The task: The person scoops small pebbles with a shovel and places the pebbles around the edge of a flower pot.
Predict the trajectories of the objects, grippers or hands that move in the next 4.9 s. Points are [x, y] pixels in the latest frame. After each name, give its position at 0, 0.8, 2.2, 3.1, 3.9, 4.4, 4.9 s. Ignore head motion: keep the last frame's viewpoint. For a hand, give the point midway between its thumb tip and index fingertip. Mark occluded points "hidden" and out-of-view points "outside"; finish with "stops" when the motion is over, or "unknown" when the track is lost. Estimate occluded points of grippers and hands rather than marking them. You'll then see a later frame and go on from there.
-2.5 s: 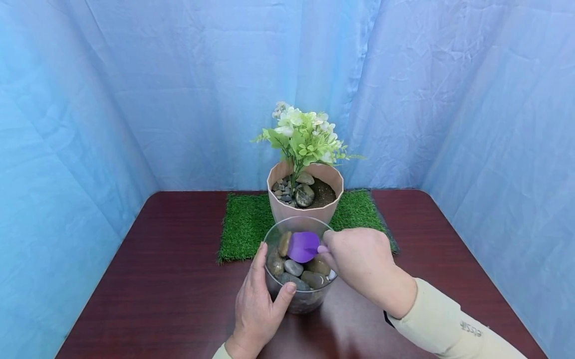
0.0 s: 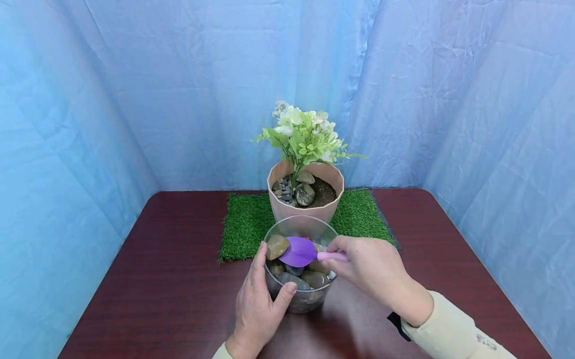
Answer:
small purple shovel: [307, 253] [309, 251] [326, 225] [336, 197] [335, 188] [335, 185] [333, 183]
tan rounded pebble: [278, 247] [279, 243] [296, 211] [311, 184] [312, 175] stops
right hand: [326, 258] [329, 258] [348, 233] [353, 204] [350, 195] stops

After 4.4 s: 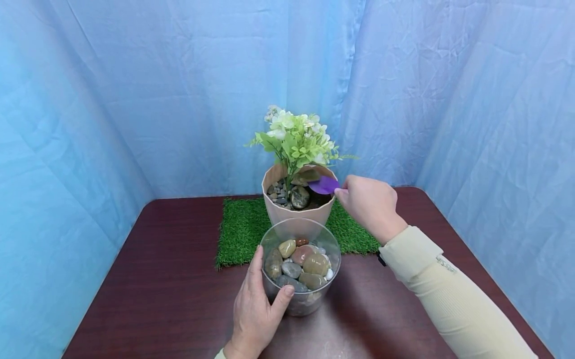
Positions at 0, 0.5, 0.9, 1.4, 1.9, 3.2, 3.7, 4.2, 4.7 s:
small purple shovel: [329, 186] [327, 185] [326, 181] [326, 183] [327, 185] [322, 232] [323, 255] [323, 261] [321, 262]
tan rounded pebble: [305, 177] [305, 176] [293, 185] stops
right hand: [344, 193] [345, 192] [342, 191] [343, 192] [348, 194] [345, 234] [347, 251] stops

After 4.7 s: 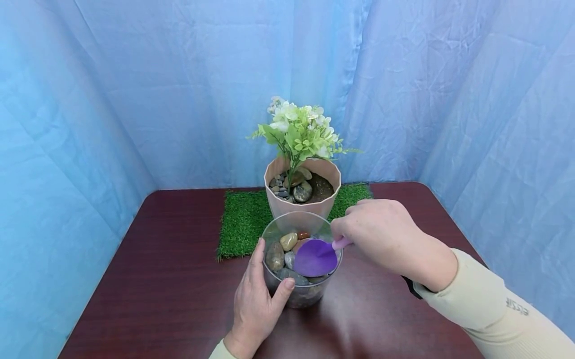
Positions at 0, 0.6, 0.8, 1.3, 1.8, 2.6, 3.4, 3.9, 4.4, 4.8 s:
small purple shovel: [323, 255] [322, 256] [323, 256] [316, 260] [311, 258] [310, 256] [310, 252] [312, 238] [318, 217] [324, 202]
dark gray oval pebble: [291, 276] [291, 276] [291, 276] [289, 275] [285, 271] [280, 265] [278, 254] [283, 235] [292, 207] [299, 192]
right hand: [347, 248] [342, 248] [345, 248] [339, 251] [333, 254] [330, 256] [329, 253] [334, 241] [338, 222] [340, 210]

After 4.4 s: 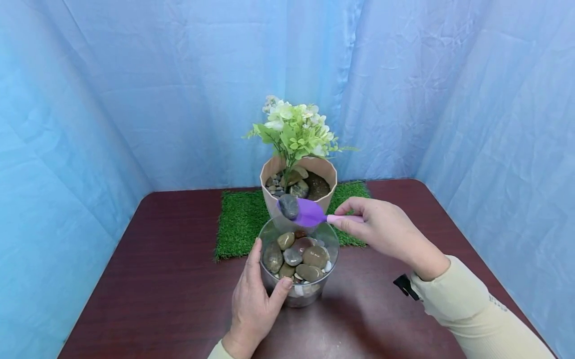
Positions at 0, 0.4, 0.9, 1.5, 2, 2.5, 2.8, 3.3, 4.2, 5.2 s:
small purple shovel: [314, 215] [320, 201] [321, 190] [319, 183] [319, 180] stops
dark gray oval pebble: [288, 206] [295, 191] [300, 178] [302, 172] [302, 170] [302, 169] [303, 169] [304, 168] [307, 169] [312, 180]
right hand: [334, 221] [336, 208] [335, 196] [333, 187] stops

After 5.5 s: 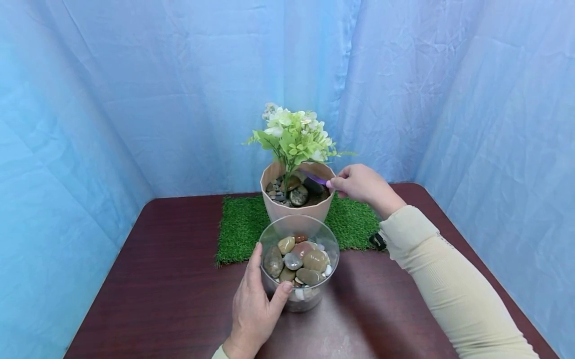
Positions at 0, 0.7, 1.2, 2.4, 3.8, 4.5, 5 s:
small purple shovel: [320, 181] [323, 183] [324, 195] [311, 240] [307, 261] stops
right hand: [333, 187] [337, 189] [342, 202] [332, 241] [332, 257] [324, 253] [328, 257]

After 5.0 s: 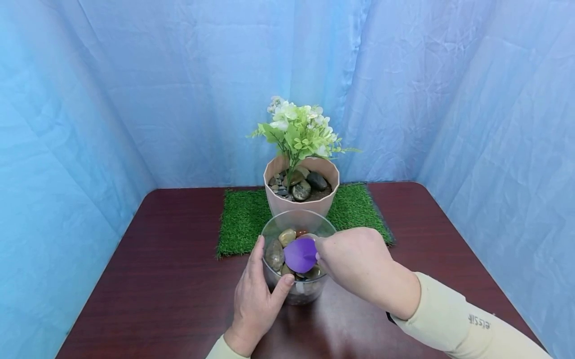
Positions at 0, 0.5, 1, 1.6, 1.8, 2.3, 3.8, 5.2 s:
small purple shovel: [306, 255] [306, 256] [299, 261] [300, 261] [301, 260] [302, 257] [305, 250] [315, 240]
gray-brown oblong pebble: [275, 255] [275, 255] [274, 254] [273, 253] [273, 252] [273, 247] [275, 239] [284, 225]
right hand: [330, 252] [326, 252] [319, 260] [318, 258] [318, 258] [318, 257] [323, 254] [335, 248]

